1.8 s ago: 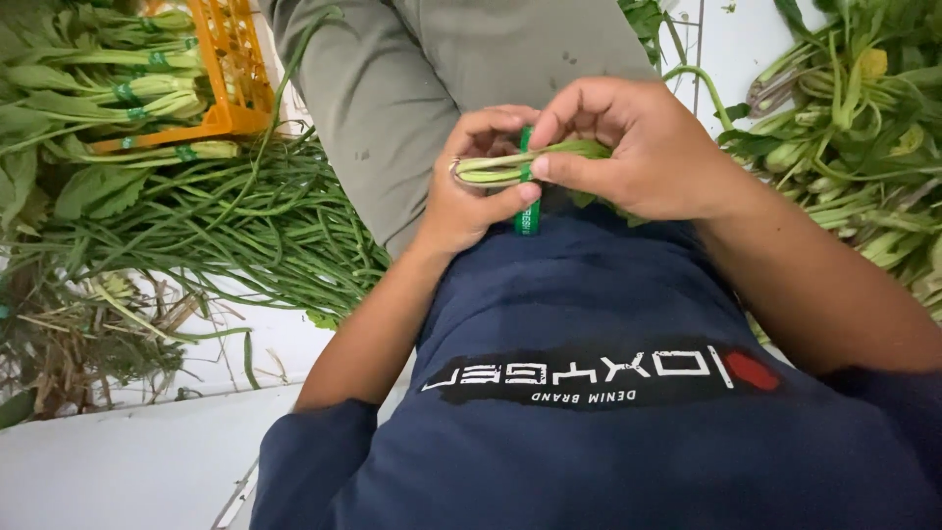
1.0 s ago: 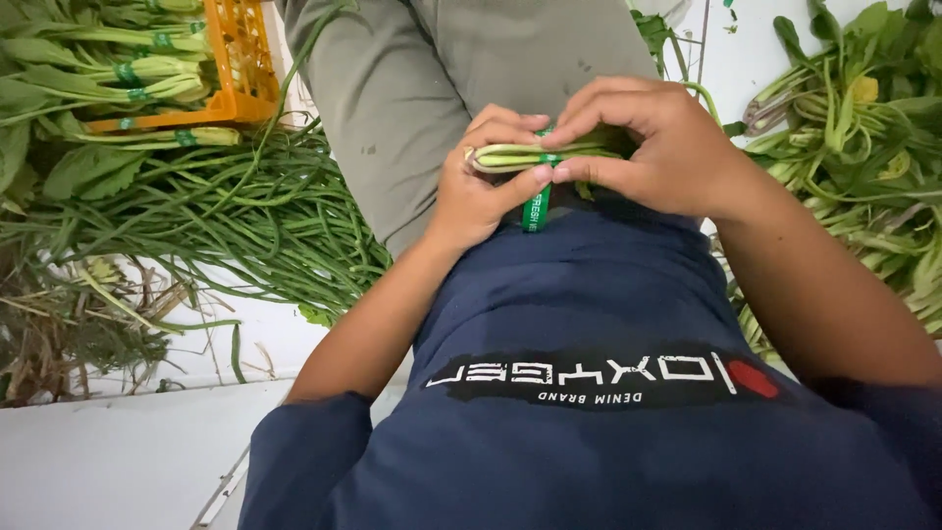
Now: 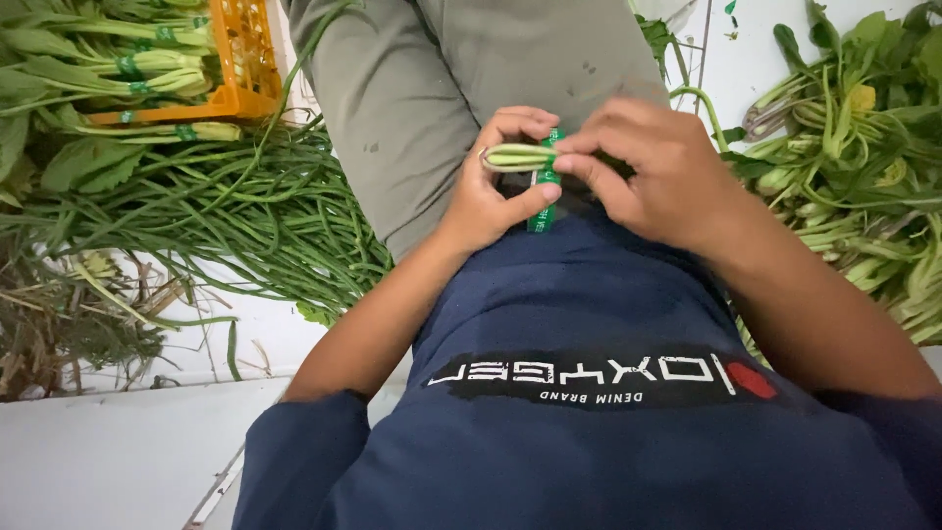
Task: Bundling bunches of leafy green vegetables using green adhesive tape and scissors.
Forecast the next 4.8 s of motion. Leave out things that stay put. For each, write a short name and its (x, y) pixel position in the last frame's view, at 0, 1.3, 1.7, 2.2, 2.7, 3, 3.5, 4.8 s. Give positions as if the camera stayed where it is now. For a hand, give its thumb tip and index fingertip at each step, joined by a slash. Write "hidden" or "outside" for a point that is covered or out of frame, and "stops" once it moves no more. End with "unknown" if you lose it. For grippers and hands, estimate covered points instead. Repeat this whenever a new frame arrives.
bunch of leafy greens: (567, 158) (571, 185) (577, 195) (569, 227) (567, 225) (586, 219) (585, 210) (587, 210)
roll of green printed tape: (543, 183) (548, 175) (538, 168) (538, 174) (538, 177) (534, 170) (520, 149) (524, 154)
left hand: (555, 193)/(543, 134) (567, 217)/(551, 144) (574, 210)/(537, 142) (573, 213)/(543, 166) (572, 213)/(543, 173) (572, 204)/(536, 159) (575, 199)/(542, 141) (556, 171)/(540, 134)
right hand: (572, 161)/(565, 149) (572, 190)/(562, 176) (573, 204)/(558, 191) (573, 237)/(561, 222) (576, 232)/(572, 219) (572, 243)/(568, 210) (578, 223)/(579, 200) (578, 221)/(575, 199)

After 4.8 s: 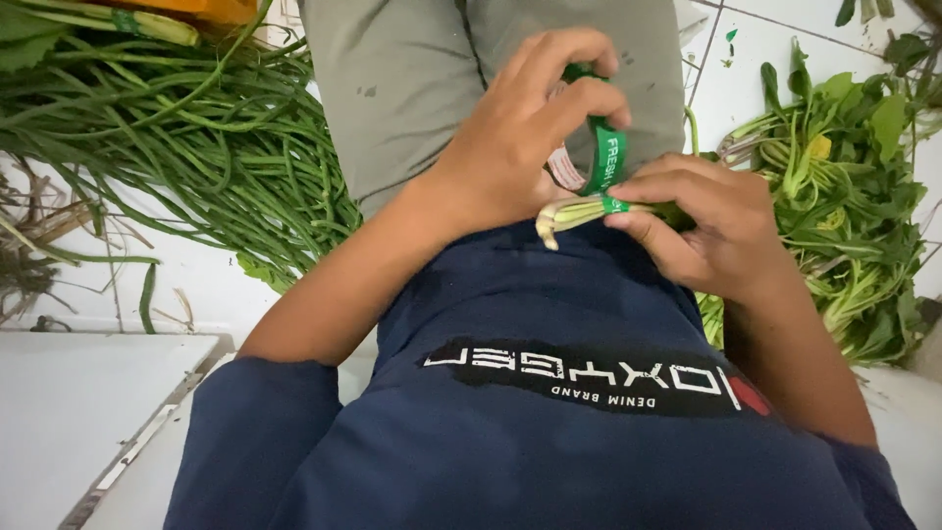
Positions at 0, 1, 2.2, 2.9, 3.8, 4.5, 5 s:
bunch of leafy greens: (626, 208) (600, 185) (642, 164) (620, 128) (631, 124) (644, 140) (633, 143)
roll of green printed tape: (586, 135) (566, 191) (578, 213) (567, 201) (577, 189) (569, 197) (571, 202)
scissors with black and orange handles: hidden hidden hidden hidden (664, 229) (655, 218) (636, 187)
left hand: (609, 160)/(617, 117) (546, 262)/(614, 69) (568, 197)/(575, 164) (558, 175)/(537, 169) (564, 159)/(533, 165) (561, 154)/(551, 152) (566, 155)/(556, 154)
right hand: (611, 218)/(617, 194) (616, 189)/(618, 188) (639, 182)/(669, 93) (637, 231)/(643, 220) (659, 251)/(666, 208) (690, 260)/(679, 213) (680, 225)/(668, 173)

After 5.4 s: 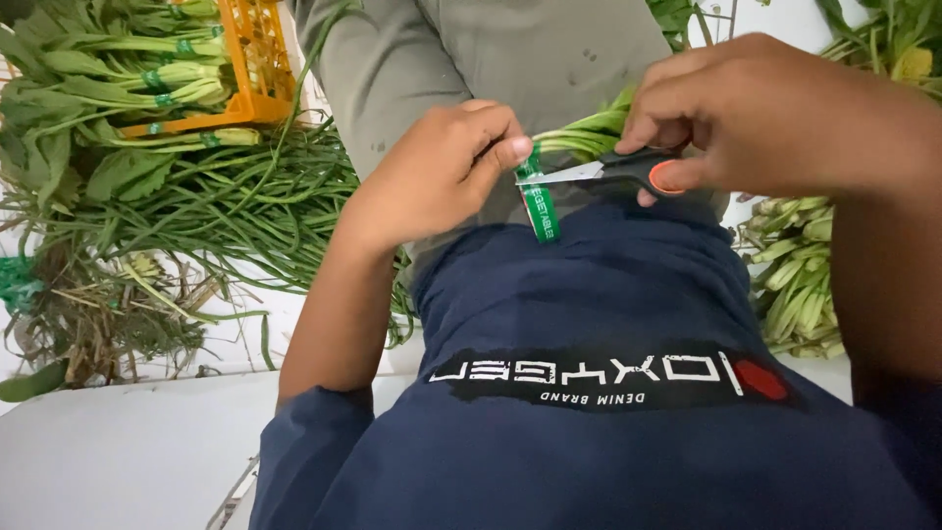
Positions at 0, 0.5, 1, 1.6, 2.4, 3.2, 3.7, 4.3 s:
bunch of leafy greens: (581, 138) (590, 116) (542, 32) (221, 56) hidden hidden hidden hidden
roll of green printed tape: (537, 203) (531, 188) (529, 172) (569, 156) (574, 142) (545, 156) (547, 168) (556, 170)
scissors with black and orange handles: (611, 171) (700, 127) (570, 185) (636, 152) (650, 169) (716, 107) hidden hidden
left hand: (520, 144)/(507, 155) (519, 123)/(498, 144) (484, 87)/(501, 110) (150, 44)/(191, 26) (462, 138)/(441, 63) (548, 201)/(558, 111) (545, 204)/(563, 161) (565, 234)/(564, 113)
right hand: (673, 197)/(643, 147) (709, 169)/(719, 100) (572, 251)/(574, 172) (614, 192)/(625, 140) (616, 209)/(642, 145) (673, 171)/(743, 88) (703, 186)/(715, 193) (719, 134)/(735, 113)

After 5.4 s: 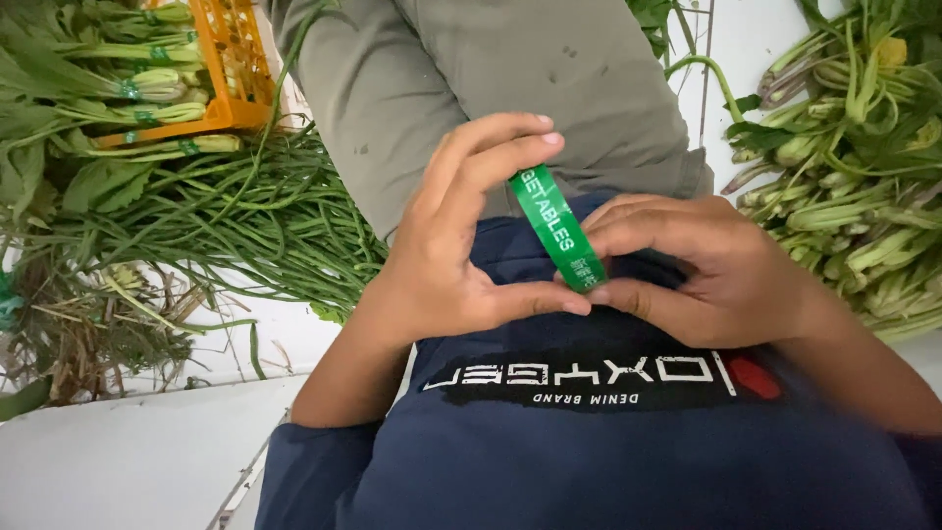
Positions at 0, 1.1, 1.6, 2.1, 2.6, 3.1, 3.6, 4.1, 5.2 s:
roll of green printed tape: (556, 227) (552, 236) (554, 240) (554, 241) (553, 237) (561, 258) (551, 241) (563, 244) (552, 229)
left hand: (591, 311)/(553, 146) (570, 286)/(549, 175) (554, 277)/(542, 172) (578, 300)/(557, 183) (505, 215)/(538, 196) (569, 300)/(565, 258) (544, 274)/(536, 220) (572, 279)/(566, 219) (550, 254)/(545, 186)
right hand: (600, 304)/(584, 269) (595, 298)/(576, 268) (599, 313)/(603, 285) (587, 311)/(591, 286) (595, 314)/(588, 273) (597, 309)/(583, 266) (585, 302)/(574, 250) (582, 310)/(568, 241) (575, 307)/(558, 229)

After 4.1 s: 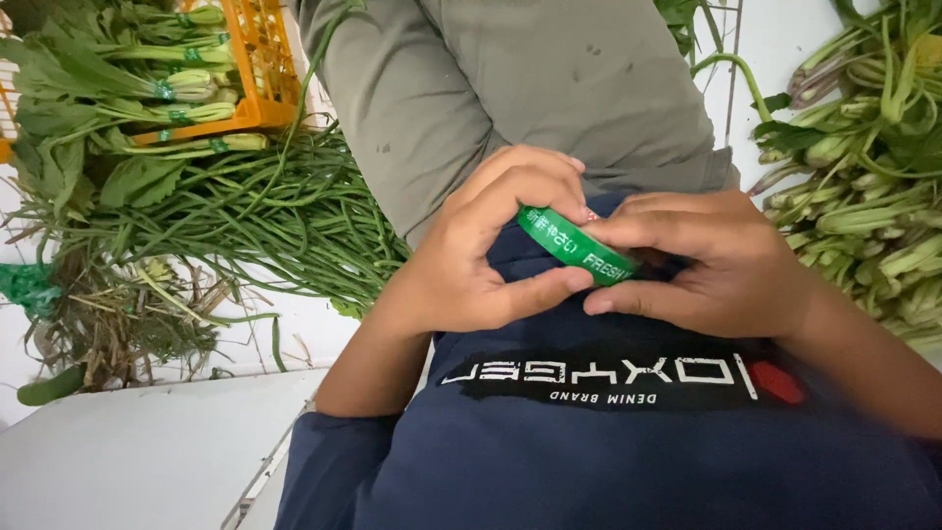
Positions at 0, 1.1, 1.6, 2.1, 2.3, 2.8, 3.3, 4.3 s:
roll of green printed tape: (575, 243) (565, 228) (560, 223) (559, 221) (559, 221) (562, 225) (546, 220) (569, 236)
left hand: (585, 279)/(578, 218) (562, 253)/(558, 185) (542, 232)/(546, 175) (501, 176)/(535, 173) (493, 154)/(539, 173) (509, 154)/(549, 164) (554, 250)/(543, 167) (595, 285)/(570, 199)
right hand: (595, 310)/(581, 240) (588, 307)/(571, 228) (590, 308)/(569, 231) (595, 307)/(582, 251) (595, 309)/(589, 262) (596, 311)/(579, 250) (588, 305)/(570, 259) (589, 308)/(574, 280)

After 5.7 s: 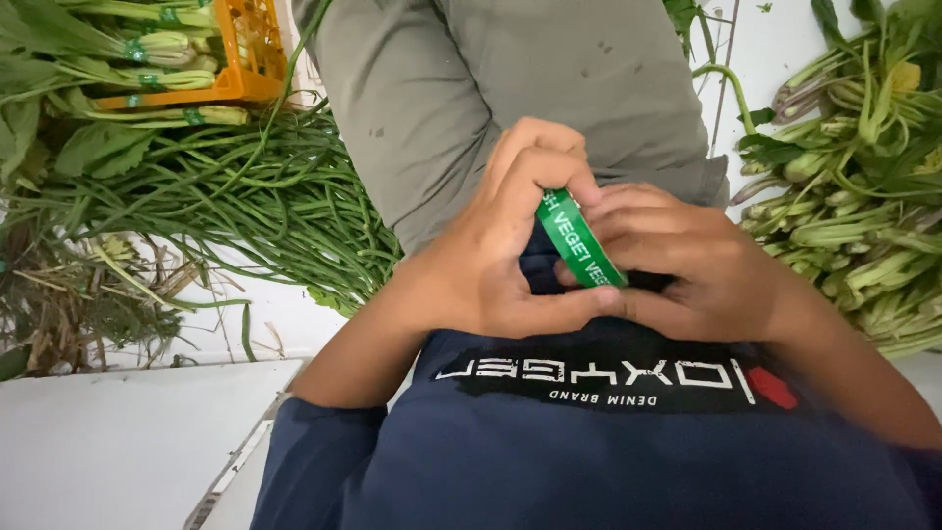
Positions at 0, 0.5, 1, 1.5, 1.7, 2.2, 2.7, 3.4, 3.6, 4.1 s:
roll of green printed tape: (580, 243) (575, 253) (576, 267) (581, 267) (580, 268) (569, 223) (589, 218) (575, 210) (572, 202) (562, 185)
left hand: (603, 294)/(595, 190) (544, 221)/(573, 186) (569, 273)/(588, 225) (593, 335)/(599, 224) (603, 342)/(605, 217) (586, 266)/(564, 185) (542, 214)/(561, 174) (557, 204)/(558, 166) (555, 193)/(556, 156) (559, 167)/(543, 143)
right hand: (591, 304)/(574, 279) (600, 306)/(598, 300) (603, 305)/(603, 307) (604, 307)/(608, 307) (599, 305)/(602, 310) (599, 286)/(611, 256) (637, 292)/(623, 239) (609, 280)/(631, 217) (600, 264)/(630, 212) (600, 229)/(616, 183)

